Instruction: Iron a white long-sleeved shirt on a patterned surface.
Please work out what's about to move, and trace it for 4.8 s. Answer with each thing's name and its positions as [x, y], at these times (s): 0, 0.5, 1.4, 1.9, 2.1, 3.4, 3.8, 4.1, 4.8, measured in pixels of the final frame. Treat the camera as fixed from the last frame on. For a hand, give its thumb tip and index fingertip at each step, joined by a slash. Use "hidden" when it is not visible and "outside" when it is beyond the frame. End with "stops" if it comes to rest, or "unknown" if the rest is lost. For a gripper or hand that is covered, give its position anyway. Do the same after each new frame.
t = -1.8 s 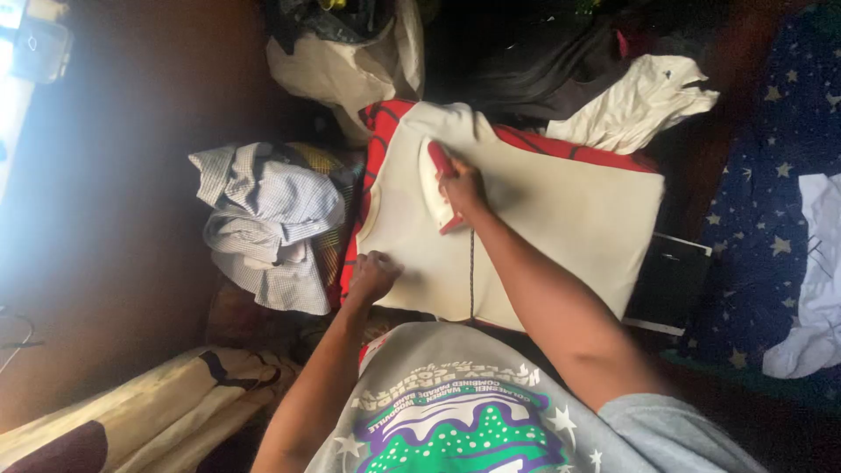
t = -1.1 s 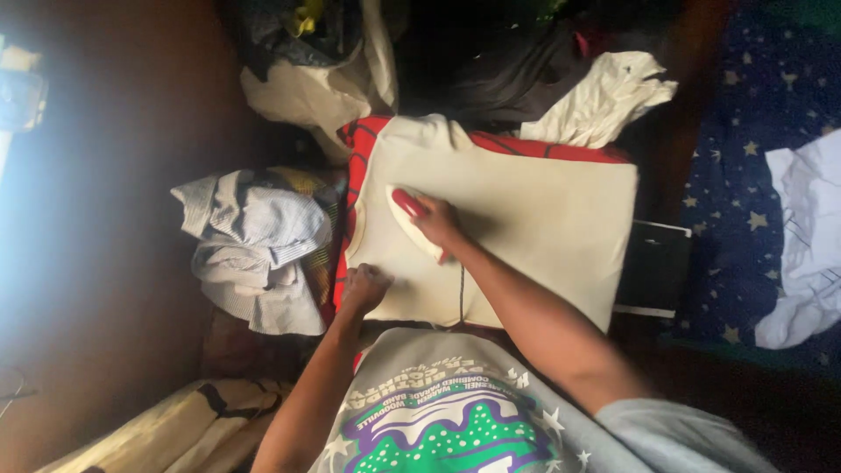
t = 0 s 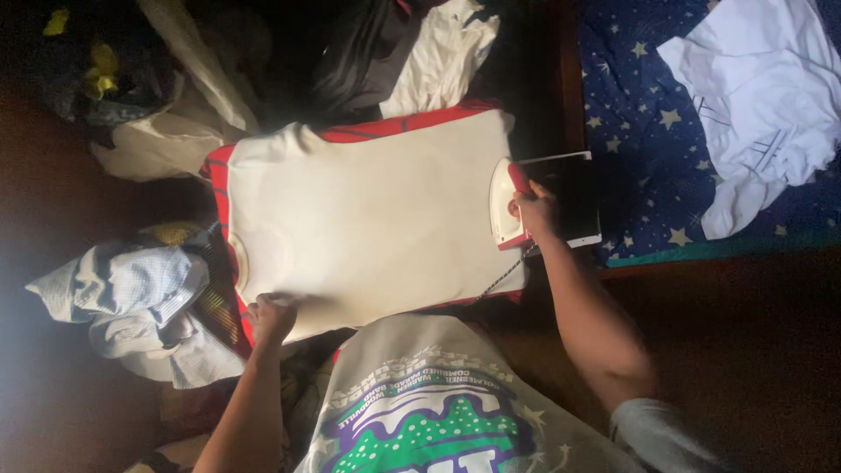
red and white iron: [510, 202] [512, 240] [471, 279] [433, 289] [431, 290] [502, 194] [506, 149] [499, 183] [521, 257]
left hand: [302, 298]/[269, 295] [305, 304]/[267, 299] [268, 312]/[259, 323] [270, 313]/[256, 315] [273, 312]/[262, 320] [300, 291]/[277, 280] [303, 291]/[280, 281] [307, 292]/[284, 284] [300, 293]/[282, 276]
right hand: [514, 193]/[524, 181] [514, 236]/[513, 233] [478, 304]/[462, 286] [437, 311]/[423, 290] [434, 312]/[420, 292] [504, 180]/[506, 181] [503, 135]/[508, 136] [502, 167]/[503, 170] [529, 250]/[530, 252]

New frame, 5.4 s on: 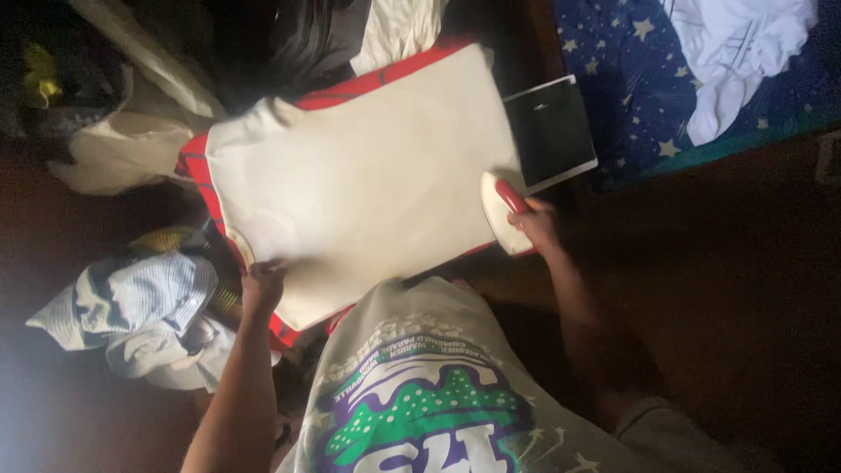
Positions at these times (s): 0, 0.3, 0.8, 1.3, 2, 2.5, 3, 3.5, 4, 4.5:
red and white iron: [507, 212] [451, 212] [407, 251] [317, 291] [298, 312] [287, 281] [252, 209] [289, 212] [351, 196] [487, 158]
left hand: [286, 263]/[273, 263] [273, 278]/[265, 276] [289, 314]/[283, 322] [282, 323]/[282, 323] [241, 307]/[242, 305] [240, 291]/[253, 292] [295, 278]/[281, 278] [299, 277]/[286, 277] [312, 287]/[310, 274] [299, 288]/[290, 288]
right hand: [510, 216]/[513, 207] [454, 224]/[453, 200] [422, 269]/[406, 248] [327, 307]/[311, 293] [305, 326]/[294, 314] [291, 285]/[282, 270] [241, 207]/[244, 206] [282, 209]/[282, 207] [345, 196]/[346, 187] [491, 152]/[490, 156]

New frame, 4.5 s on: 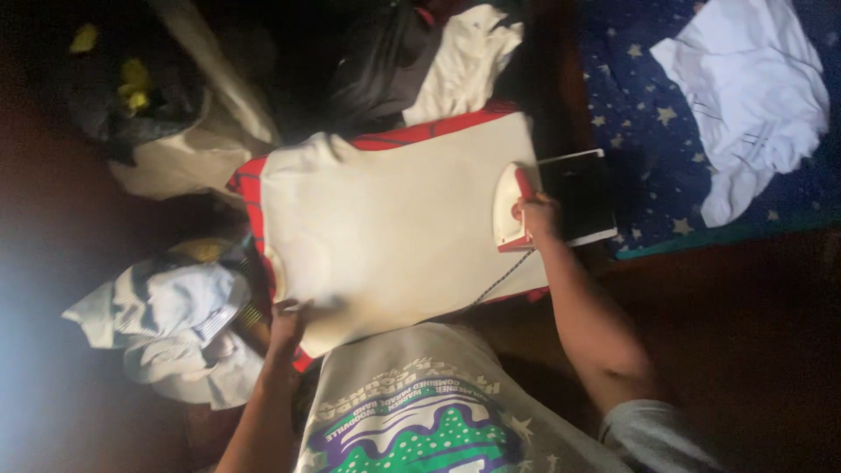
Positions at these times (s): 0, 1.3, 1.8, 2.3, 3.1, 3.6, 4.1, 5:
red and white iron: [515, 206] [548, 310] [602, 256] [586, 211] [576, 214] [577, 212] [586, 212] [586, 212]
cream white shirt: [401, 230] [401, 230] [401, 230] [401, 230] [401, 230] [401, 230] [404, 225] [357, 241]
left hand: [312, 303]/[303, 302] [302, 298]/[285, 299] [301, 305]/[285, 307] [355, 342]/[341, 342] [360, 336]/[356, 330] [356, 326]/[345, 329] [320, 340]/[306, 343] [290, 349]/[282, 353]
right hand: [520, 202]/[518, 205] [551, 315]/[550, 326] [587, 262]/[591, 258] [569, 217]/[576, 213] [556, 226]/[563, 223] [559, 232]/[575, 229] [533, 237]/[543, 232] [262, 194]/[236, 183]

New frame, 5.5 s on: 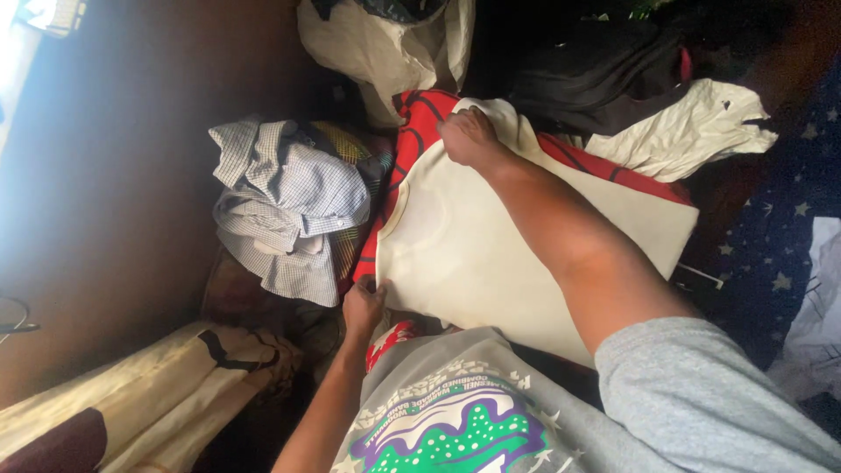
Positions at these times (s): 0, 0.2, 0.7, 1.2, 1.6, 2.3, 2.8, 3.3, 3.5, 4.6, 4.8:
cream white shirt: [519, 234] [513, 235] [519, 238] [496, 227] [475, 217] [461, 213] [444, 207] [452, 218] [464, 218] [454, 216] [455, 206]
left hand: [387, 281]/[376, 281] [380, 279]/[369, 278] [387, 298]/[381, 298] [353, 294]/[342, 294] [327, 256]/[313, 261] [345, 254]/[317, 246] [474, 290]/[469, 273] [662, 221]/[661, 199] [682, 200]/[680, 197] [614, 367]/[608, 356] [585, 368]/[578, 355]
right hand: [454, 139]/[446, 135] [455, 122]/[449, 114] [495, 96]/[494, 81] [449, 93]/[455, 76] [422, 94]/[426, 67] [601, 339]/[623, 339] [565, 343]/[567, 351] [562, 353]/[562, 356] [579, 359]/[580, 359] [634, 340]/[639, 346] [645, 336]/[650, 339]

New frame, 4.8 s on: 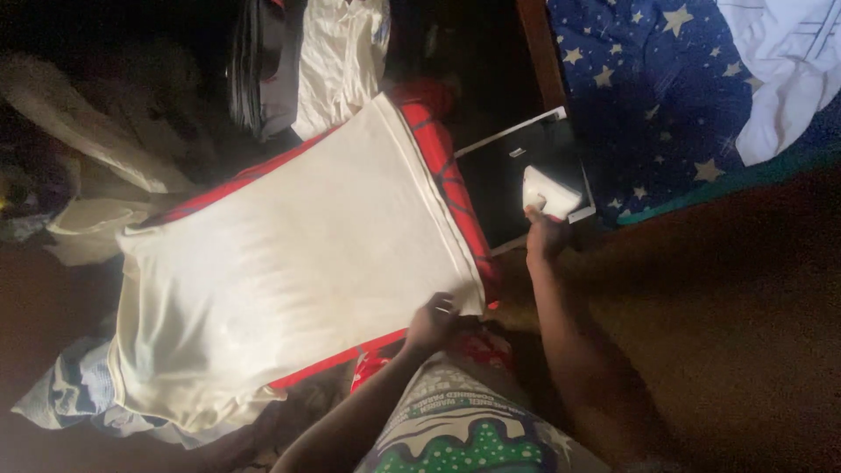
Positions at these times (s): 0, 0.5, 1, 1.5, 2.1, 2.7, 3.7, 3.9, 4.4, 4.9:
red and white iron: [549, 196] [555, 280] [489, 288] [369, 254] [413, 234] [412, 233] [380, 283] [402, 294] [455, 296] [393, 305]
left hand: [458, 309]/[453, 298] [477, 331]/[483, 301] [440, 362]/[446, 353] [340, 351]/[329, 332] [345, 347]/[328, 321] [341, 341]/[330, 323] [289, 368]/[248, 349] [288, 369]/[247, 350] [295, 365]/[247, 350] [298, 363]/[249, 350]
right hand: [529, 205]/[544, 198] [555, 285]/[555, 283] [494, 276]/[500, 297] [364, 227]/[388, 226] [413, 209]/[435, 211] [406, 207]/[428, 204] [378, 255]/[397, 259] [404, 269]/[420, 268] [464, 270]/[475, 278] [397, 283]/[411, 283]

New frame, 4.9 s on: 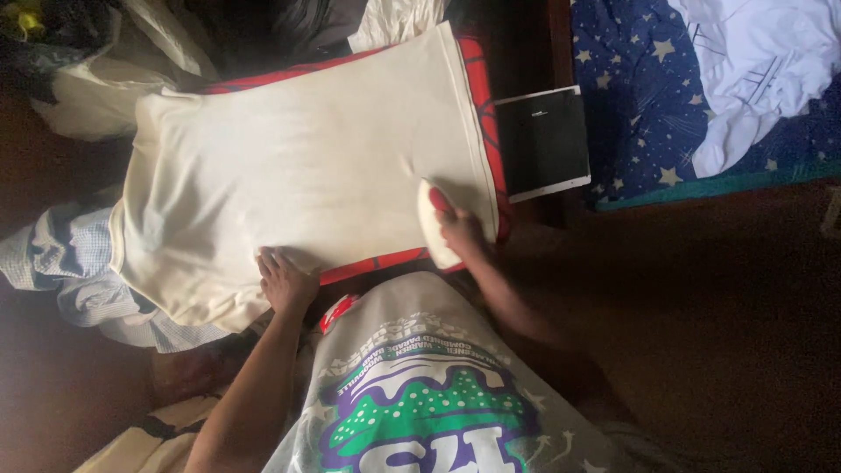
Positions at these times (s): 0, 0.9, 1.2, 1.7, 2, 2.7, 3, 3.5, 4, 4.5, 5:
red and white iron: [439, 225] [483, 247] [402, 184] [439, 127] [466, 89] [440, 89] [450, 75] [465, 84] [367, 137] [446, 64] [489, 115]
left hand: [321, 270]/[273, 247] [325, 270]/[278, 249] [354, 256]/[322, 226] [362, 265]/[325, 229] [361, 267]/[326, 230] [366, 270]/[323, 231] [361, 266]/[326, 229] [364, 267]/[327, 229] [363, 269]/[323, 231] [351, 268]/[318, 236] [334, 275]/[305, 247]
right hand: [435, 214]/[443, 220] [484, 224]/[489, 240] [397, 174]/[407, 186] [427, 106]/[439, 110] [457, 63]/[473, 82] [429, 62]/[446, 68] [438, 39]/[462, 49] [463, 47]/[466, 79] [353, 106]/[372, 126] [435, 29]/[447, 33] [483, 90]/[495, 104]

